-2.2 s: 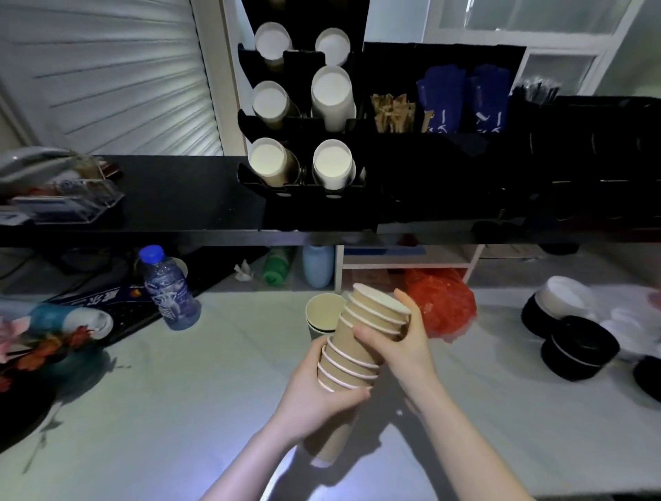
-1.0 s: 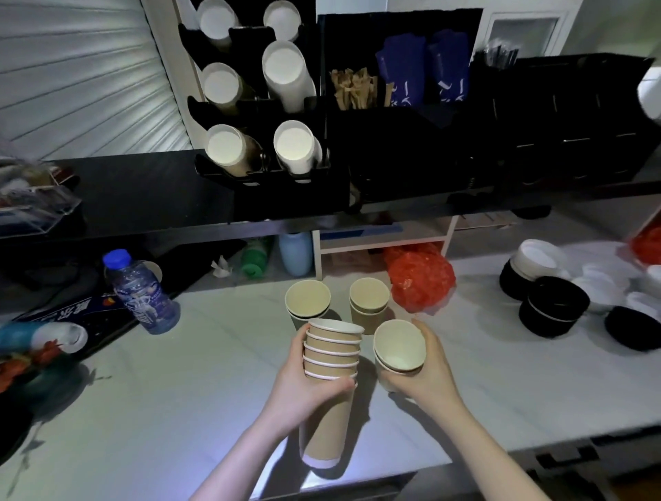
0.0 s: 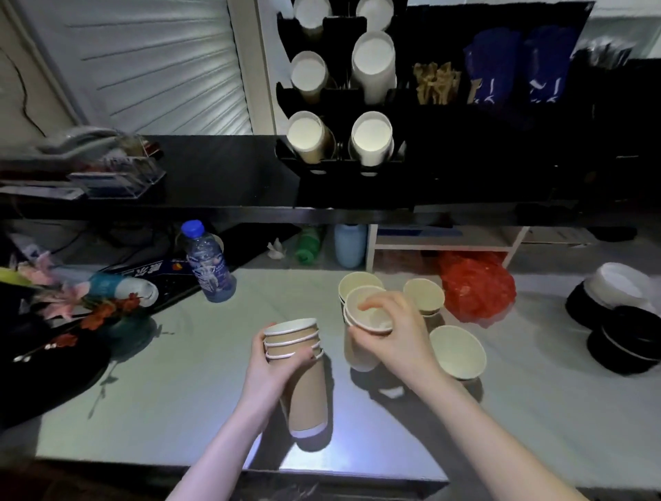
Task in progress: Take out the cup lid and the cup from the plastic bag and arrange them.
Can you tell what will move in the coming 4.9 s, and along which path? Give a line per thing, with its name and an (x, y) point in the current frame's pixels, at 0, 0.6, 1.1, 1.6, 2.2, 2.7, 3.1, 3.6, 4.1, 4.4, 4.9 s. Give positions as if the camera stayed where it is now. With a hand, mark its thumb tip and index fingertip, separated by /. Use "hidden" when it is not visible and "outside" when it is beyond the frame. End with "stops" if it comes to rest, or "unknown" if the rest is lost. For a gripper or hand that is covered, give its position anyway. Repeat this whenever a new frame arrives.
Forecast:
pair of plain kraft paper cups: (365, 329) (353, 349) (353, 349) (353, 349) (353, 349) (353, 349) (353, 349) (353, 349) (353, 349) hidden hidden
pair of plain kraft paper cups: (292, 340) (282, 318) (204, 289) (265, 326) (265, 326) (265, 326) (265, 326) (260, 337) (278, 196) (331, 19) (296, 60)
pair of plain kraft paper cups: (305, 398) (310, 373) (289, 334) (310, 302) (301, 136) (295, 133) (307, 133) stops
left hand: (316, 357)/(284, 325) (297, 329)/(277, 309) (214, 297)/(177, 279) (274, 324)/(244, 277) (264, 129)/(271, 128) (288, 179)/(282, 148) (277, 214)/(270, 179) (271, 359)/(257, 303) (214, 163)/(253, 170) (284, 90)/(268, 63) (296, 103)/(285, 77)
right hand: (350, 329)/(358, 311) (303, 348)/(323, 295) (267, 316)/(292, 281) (301, 279)/(321, 251) (305, 173)/(328, 121) (301, 146)/(287, 108) (287, 153)/(285, 120) (276, 333)/(274, 308) (291, 219)/(299, 163) (341, 39)/outside (303, 64)/(279, 19)

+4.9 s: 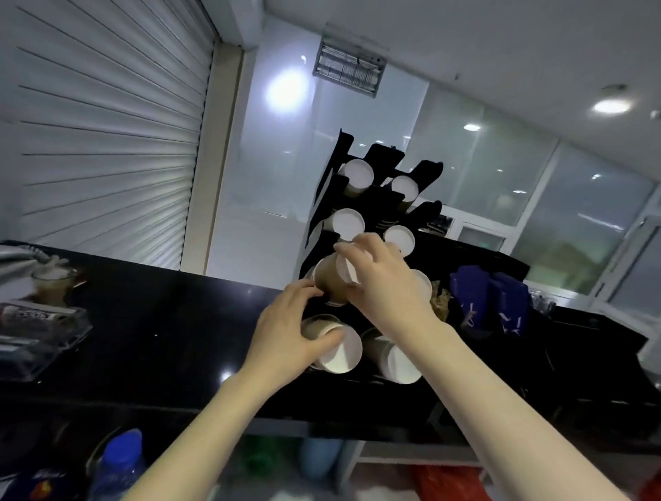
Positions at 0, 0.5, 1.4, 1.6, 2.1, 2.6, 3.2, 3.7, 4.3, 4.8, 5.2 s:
pair of plain kraft paper cups: outside outside outside outside outside outside outside outside outside outside (525, 419)
pair of plain kraft paper cups: hidden hidden outside outside (442, 355) (386, 210) (340, 219) (355, 221) stops
left hand: (344, 330)/(326, 290) (345, 329)/(326, 289) outside outside (378, 367)/(382, 348) (349, 267)/(330, 215) (349, 266)/(332, 215) (366, 282)/(355, 237) outside outside (487, 454)/(491, 432)
right hand: (351, 286)/(338, 243) (339, 294)/(327, 257) outside outside (509, 447)/(543, 380) (407, 213)/(416, 168) (341, 232)/(335, 199) (418, 284)/(416, 249) outside outside outside/(656, 452)

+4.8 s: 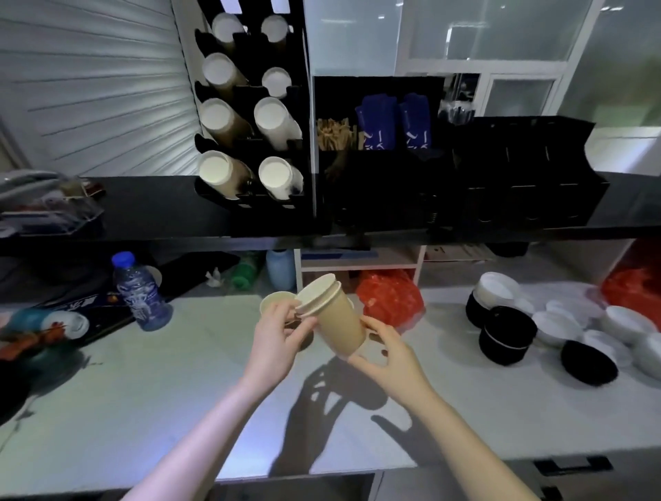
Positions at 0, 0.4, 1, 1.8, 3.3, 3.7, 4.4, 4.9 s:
pair of plain kraft paper cups: (333, 315) (276, 155) outside (218, 24) (228, 24) stops
pair of black paper cups: (277, 307) (277, 307) hidden hidden (291, 327) (308, 212) (272, 43) (274, 78)
left hand: (312, 319)/(309, 315) (231, 174)/(238, 164) (202, 47)/(182, 11) (223, 64)/(201, 23) (280, 332)/(280, 323) (280, 221)/(271, 219) (270, 102)/(255, 71) (265, 101)/(255, 75)
right hand: (345, 357)/(358, 313) (301, 191)/(319, 142) outside (218, 38)/(207, 3) (331, 348)/(325, 325) (328, 244)/(342, 202) (279, 51)/(275, 4) (280, 96)/(261, 67)

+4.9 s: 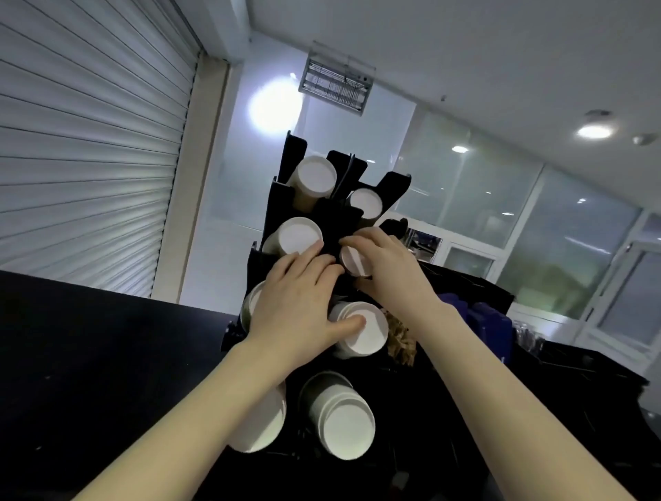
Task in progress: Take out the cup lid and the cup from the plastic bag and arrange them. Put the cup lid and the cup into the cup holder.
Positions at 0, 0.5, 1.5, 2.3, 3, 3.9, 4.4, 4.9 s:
pair of ribbed brown paper cups: hidden hidden outside (539, 266) (385, 184) (376, 200) (376, 200) hidden
left hand: (365, 311)/(345, 260) (384, 339)/(382, 301) outside (387, 277)/(378, 240) (383, 263)/(362, 194) (379, 263)/(364, 206) (520, 432)/(510, 399) outside
right hand: (357, 283)/(344, 242) (430, 407)/(421, 392) outside (562, 292)/(595, 236) (398, 183)/(393, 143) (419, 239)/(418, 205) (553, 445)/(540, 407) outside

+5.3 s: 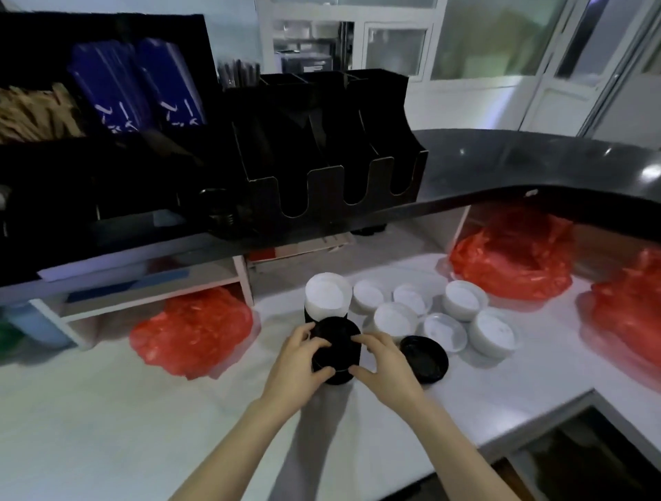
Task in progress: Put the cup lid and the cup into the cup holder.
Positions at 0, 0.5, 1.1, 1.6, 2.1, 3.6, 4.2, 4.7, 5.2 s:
stack of black cup lids: (336, 343) (337, 342) (335, 340) (335, 339) (334, 326) (332, 199) (280, 161) (290, 200) (294, 197)
left hand: (330, 372)/(330, 345) (327, 355)/(325, 347) (327, 364)/(322, 341) (325, 364)/(323, 343) (338, 348)/(325, 334) (302, 182)/(323, 186) (270, 206)/(255, 177) (269, 213)/(255, 178) (266, 221)/(246, 187)
right hand: (351, 368)/(351, 336) (344, 370)/(358, 328) (347, 362)/(354, 318) (350, 356)/(348, 320) (355, 339)/(352, 313) (355, 225)/(351, 183) (292, 177)/(283, 142) (299, 215)/(289, 185) (302, 224)/(301, 207)

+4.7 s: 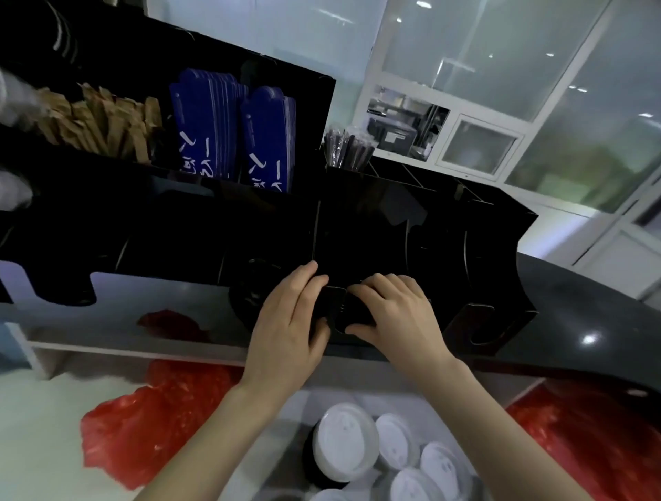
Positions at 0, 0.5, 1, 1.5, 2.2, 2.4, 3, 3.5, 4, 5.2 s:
white cup lid: (330, 496) (330, 496) outside outside (358, 492) (359, 468) (352, 450) (373, 471) stops
stack of black cup lids: outside outside outside outside outside outside outside (313, 500) (349, 470) (348, 352)
left hand: (319, 321)/(321, 276) (314, 343)/(308, 293) outside outside/(316, 496) outside outside outside outside/(315, 492) outside/(335, 438) (336, 341)/(350, 339)
right hand: (352, 332)/(355, 292) (357, 361)/(363, 337) outside outside outside/(367, 498) (365, 486)/(366, 485) (347, 487)/(344, 455) outside/(333, 456) outside/(383, 441) (379, 402)/(381, 358)

